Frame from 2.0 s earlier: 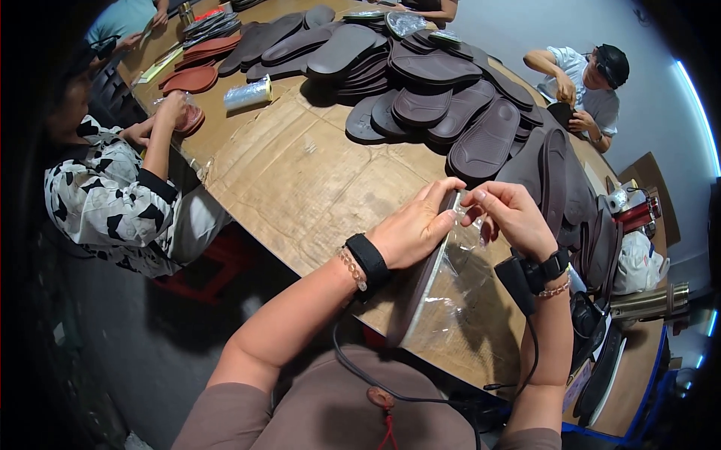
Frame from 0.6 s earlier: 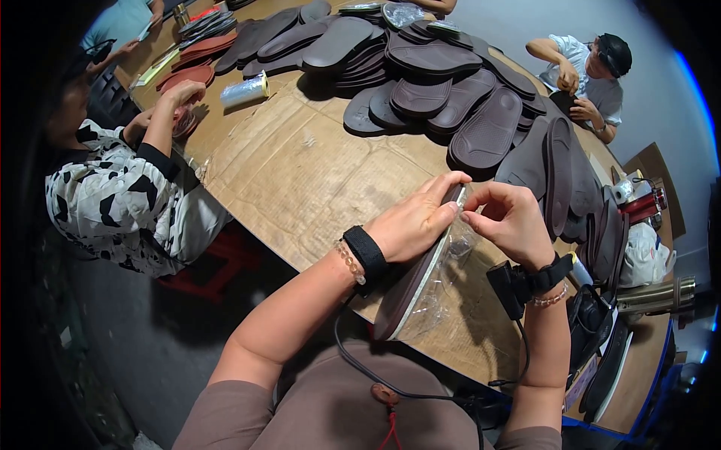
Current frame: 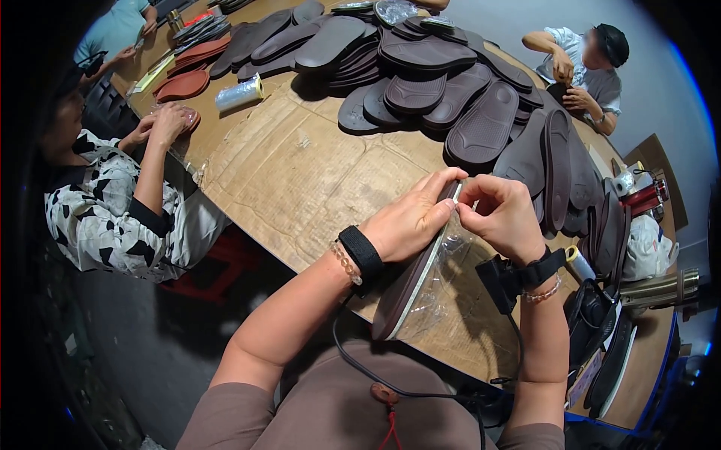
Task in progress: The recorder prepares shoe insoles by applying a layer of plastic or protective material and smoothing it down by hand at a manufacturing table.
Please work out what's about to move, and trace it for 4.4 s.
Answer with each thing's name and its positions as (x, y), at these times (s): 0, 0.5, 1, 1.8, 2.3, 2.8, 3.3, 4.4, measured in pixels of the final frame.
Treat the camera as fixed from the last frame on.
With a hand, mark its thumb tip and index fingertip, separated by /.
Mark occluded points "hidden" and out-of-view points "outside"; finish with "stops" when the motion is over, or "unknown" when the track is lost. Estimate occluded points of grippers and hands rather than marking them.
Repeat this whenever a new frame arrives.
dark brown shoe insole: (417, 263) (418, 265) (417, 266) (418, 266) (417, 266) (418, 266) (419, 265) (437, 248)
clear plastic film sheet: (439, 268) (441, 270) (441, 268) (440, 269) (438, 269) (441, 269) (449, 263) (440, 239)
left hand: (449, 204)/(458, 172) (450, 207)/(459, 173) (454, 208)/(459, 172) (446, 214)/(458, 172) (448, 214)/(457, 172) (450, 215)/(459, 171) (464, 187)/(454, 179) (389, 223)/(379, 174)
right hand: (458, 209)/(462, 206) (471, 188)/(467, 203) (461, 189)/(459, 206) (465, 199)/(473, 193) (463, 197)/(471, 192) (463, 198)/(474, 193) (461, 255)/(486, 253) (454, 318)/(514, 257)

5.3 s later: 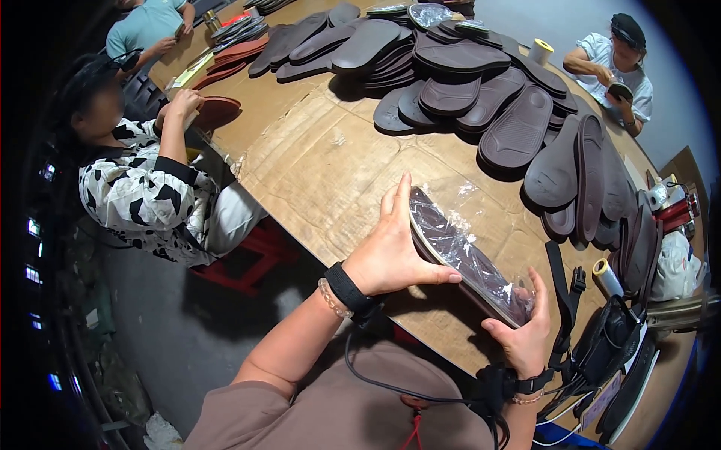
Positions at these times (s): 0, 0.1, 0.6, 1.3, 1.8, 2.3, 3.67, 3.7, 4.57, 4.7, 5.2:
dark brown shoe insole: (466, 259) (468, 261) (468, 263) (469, 263) (469, 269) (464, 277) (470, 281) stops
clear plastic film sheet: (471, 244) (472, 243) (474, 244) (472, 249) (468, 259) (461, 272) (486, 279) (485, 278) (464, 269) (460, 267) (461, 273)
left hand: (455, 282)/(397, 175) (446, 280)/(400, 173) (442, 257)/(401, 173) (444, 264)/(404, 166) (409, 254)/(403, 180) (398, 268)/(412, 255) (461, 263)/(469, 243) (460, 262)/(468, 239) (466, 230)/(466, 225) (464, 230)/(467, 225) (465, 246)/(470, 233)
right hand: (477, 323)/(532, 270) (480, 322)/(533, 270) (488, 321)/(531, 273) (488, 322)/(531, 271) (493, 331)/(540, 268) (505, 336)/(540, 294) (540, 271)/(544, 273) (540, 270)/(544, 273) (462, 280)/(471, 287) (455, 283)/(461, 295) (466, 287)/(467, 286)

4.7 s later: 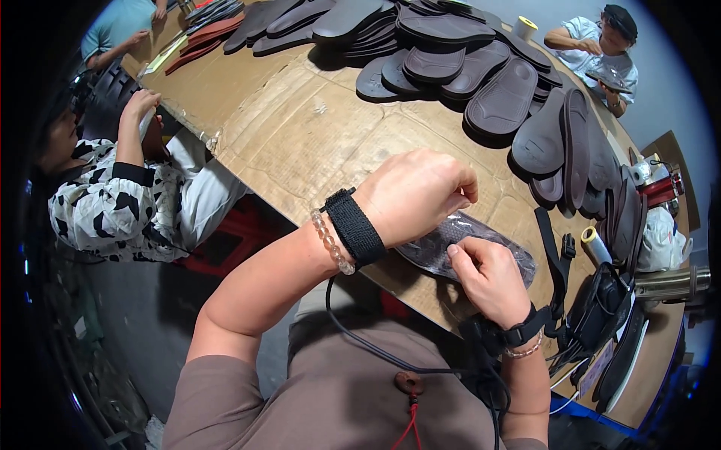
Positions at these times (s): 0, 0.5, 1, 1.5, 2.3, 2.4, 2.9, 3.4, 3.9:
clear plastic film sheet: (456, 237) (459, 243) (457, 241) (462, 234) (459, 247) (459, 248) (465, 249) stops
left hand: (460, 199)/(462, 194) (464, 215)/(467, 202) (447, 217)/(465, 205) (438, 222)/(463, 206) (458, 228)/(448, 215) (457, 228)/(451, 215) (459, 226)/(452, 214) (462, 221)/(449, 217) (457, 241)/(454, 231)
right hand: (451, 254)/(456, 265) (464, 258)/(465, 257) (456, 255)/(457, 216) (449, 259)/(469, 199) (483, 266)/(491, 206) (481, 269)/(491, 209) (476, 257)/(490, 229) (475, 247)/(480, 240) (471, 234)/(485, 222)

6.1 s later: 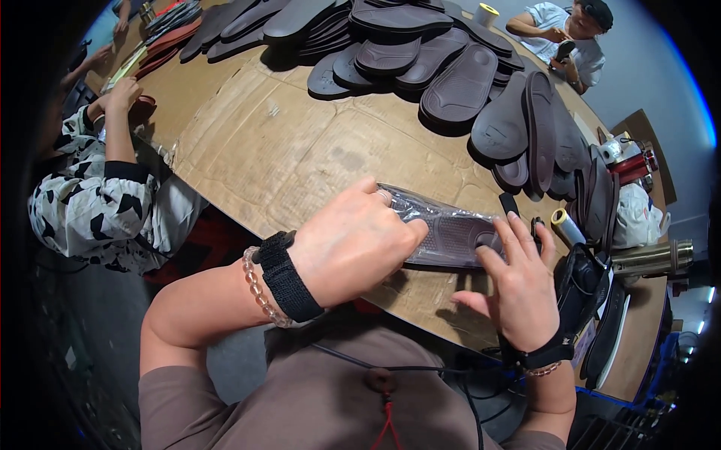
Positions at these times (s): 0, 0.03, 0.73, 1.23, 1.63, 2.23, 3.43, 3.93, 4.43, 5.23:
dark brown shoe insole: (437, 234) (438, 235) (445, 243) (444, 240) (451, 236) (455, 231) stops
clear plastic film sheet: (444, 225) (444, 225) (456, 229) (454, 231) (456, 228) (454, 228) (454, 221) (456, 224) (458, 218) (455, 209)
left hand: (401, 246)/(390, 242) (401, 244)/(389, 240) (401, 232)/(389, 228) (411, 212)/(411, 197) (415, 203)/(409, 191) (404, 190)/(410, 181) (387, 173)/(393, 180) (404, 171)/(397, 169) (421, 172)/(407, 166) (417, 178)/(425, 155)
right hand: (462, 297)/(485, 262) (465, 296)/(488, 259) (507, 238)/(517, 244) (518, 252)/(513, 241) (514, 258)/(514, 217) (532, 252)/(520, 214) (534, 239)/(524, 217) (527, 236)/(522, 220) (525, 226)/(527, 219) (516, 232)/(522, 201)

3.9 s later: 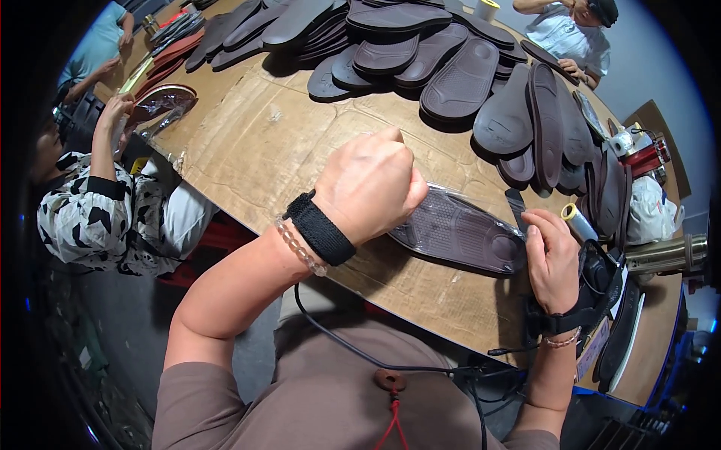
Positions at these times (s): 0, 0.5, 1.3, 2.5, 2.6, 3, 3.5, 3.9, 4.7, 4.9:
dark brown shoe insole: (452, 231) (452, 231) (452, 231) (452, 231) (452, 231) (452, 231) (460, 206) (456, 210) (461, 215) (454, 209)
left hand: (402, 169)/(396, 168) (420, 169)/(405, 164) (417, 176)/(425, 153) (398, 185)/(401, 184) (396, 186)/(401, 185) (399, 199)/(402, 189) (390, 216)/(395, 207) (388, 220)/(395, 215) (374, 235)/(396, 180) (365, 230)/(388, 174)
right hand: (534, 233)/(529, 217) (532, 223)/(534, 215) (523, 229)/(528, 196) (524, 237)/(524, 228) (522, 242)/(521, 231) (518, 247)/(517, 234) (514, 262)/(512, 244) (514, 271)/(511, 251) (384, 258)/(408, 199) (409, 273)/(440, 212)

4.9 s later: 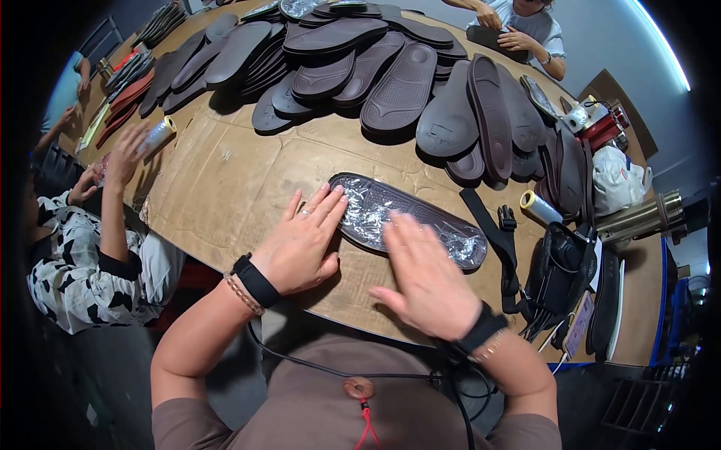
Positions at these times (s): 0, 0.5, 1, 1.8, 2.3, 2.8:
dark brown shoe insole: (407, 222) (405, 222) (382, 245) (383, 238) (388, 241) (306, 227)
clear plastic film sheet: (407, 222) (405, 222) (381, 241) (383, 235) (387, 237) (306, 224)
left hand: (328, 254)/(340, 196) (349, 274)/(364, 211) (361, 303)/(386, 257) (350, 335)/(372, 317) (372, 321)/(373, 271) (305, 294)/(258, 241)
right hand: (375, 289)/(395, 226) (453, 301)/(466, 247) (434, 289)/(430, 242) (390, 330)/(390, 263) (410, 304)/(437, 240) (333, 321)/(329, 247)

